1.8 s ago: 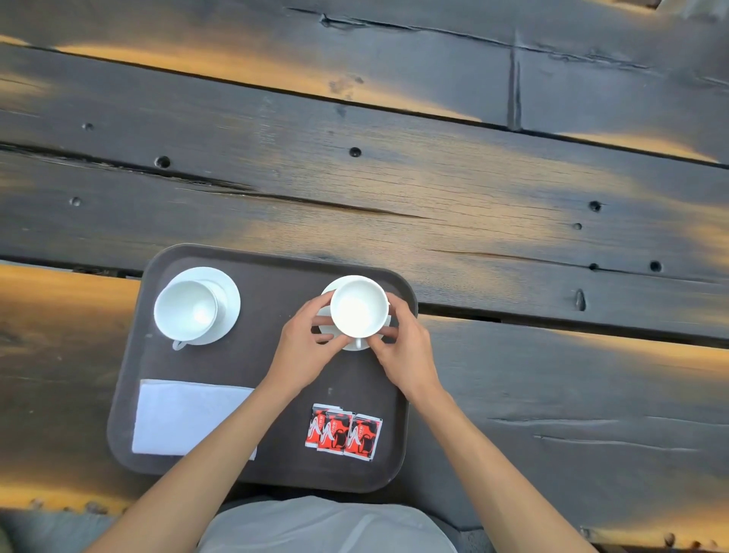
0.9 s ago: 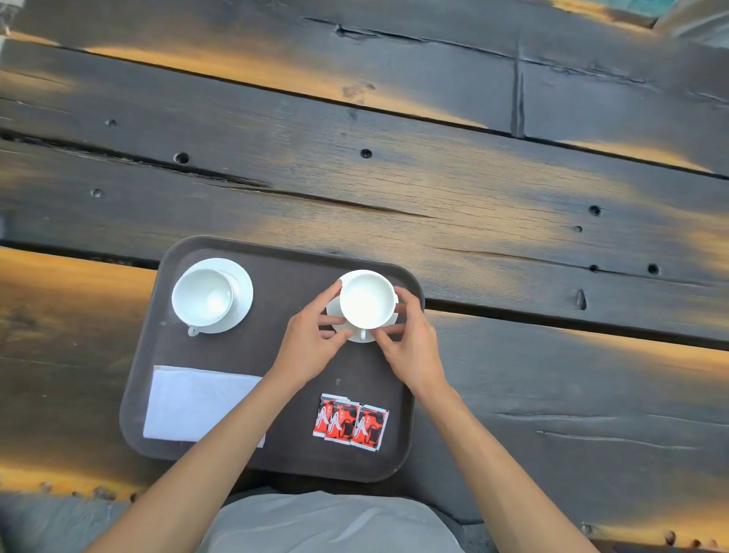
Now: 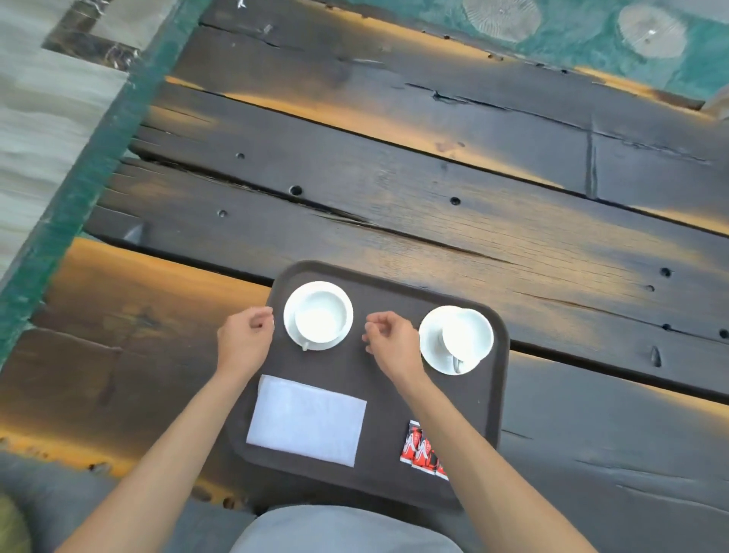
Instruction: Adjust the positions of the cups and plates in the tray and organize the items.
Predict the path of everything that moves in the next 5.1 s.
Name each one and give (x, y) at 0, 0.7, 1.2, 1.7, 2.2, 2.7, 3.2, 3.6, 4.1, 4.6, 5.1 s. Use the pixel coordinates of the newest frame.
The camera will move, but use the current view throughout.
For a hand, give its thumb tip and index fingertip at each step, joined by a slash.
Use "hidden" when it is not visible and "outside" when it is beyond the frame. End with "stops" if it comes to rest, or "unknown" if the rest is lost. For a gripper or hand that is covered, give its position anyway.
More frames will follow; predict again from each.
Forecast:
white cup: (319, 317) (333, 319) (353, 322) (353, 318) (348, 311) stops
white saucer: (318, 316) (327, 316) (346, 316) stops
left hand: (269, 320)/(270, 312) (293, 320)/(295, 320) (312, 321)/(315, 322) (331, 334)/(341, 294) (334, 330)/(335, 294) (334, 334)/(332, 298) (335, 333)/(332, 298) (335, 332)/(331, 296) (338, 337)/(328, 299) (337, 350)/(333, 337) (343, 349)/(338, 335)
right hand: (374, 326)/(368, 322) (363, 326)/(358, 327) (380, 329)/(376, 328) (358, 338)/(370, 309) (360, 330)/(362, 297) (359, 329)/(363, 294) (360, 328)/(365, 293) (359, 331)/(366, 297) (369, 347)/(378, 321) (454, 371)/(460, 376) (458, 370)/(457, 366)

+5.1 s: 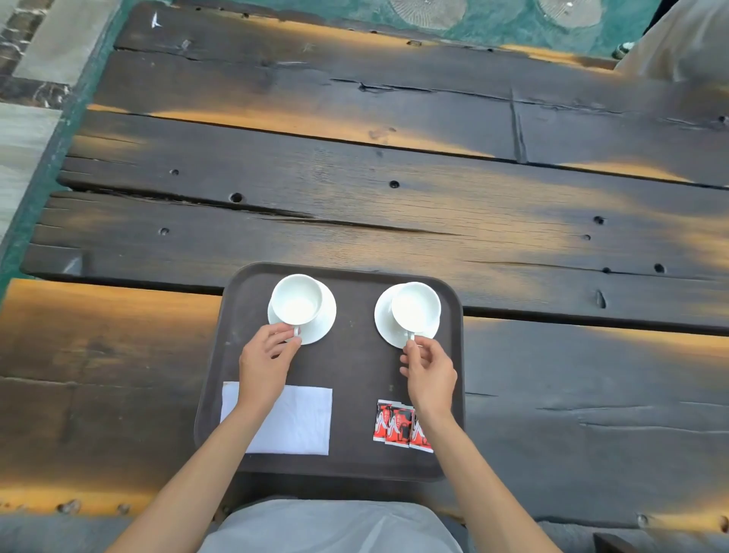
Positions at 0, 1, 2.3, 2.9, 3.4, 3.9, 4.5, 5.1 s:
left hand: (299, 341)/(292, 329) (225, 392)/(229, 378) (290, 420)/(281, 383) (388, 455)/(382, 412) (380, 433)/(381, 409) (380, 432)/(381, 410) (372, 430)/(376, 409) (393, 436)/(394, 411)
right hand: (414, 343)/(414, 338) (328, 398)/(328, 387) (343, 432)/(349, 391) (429, 455)/(425, 420) (407, 454)/(404, 417) (401, 456)/(388, 419) (402, 418)/(405, 400) (417, 431)/(416, 412)

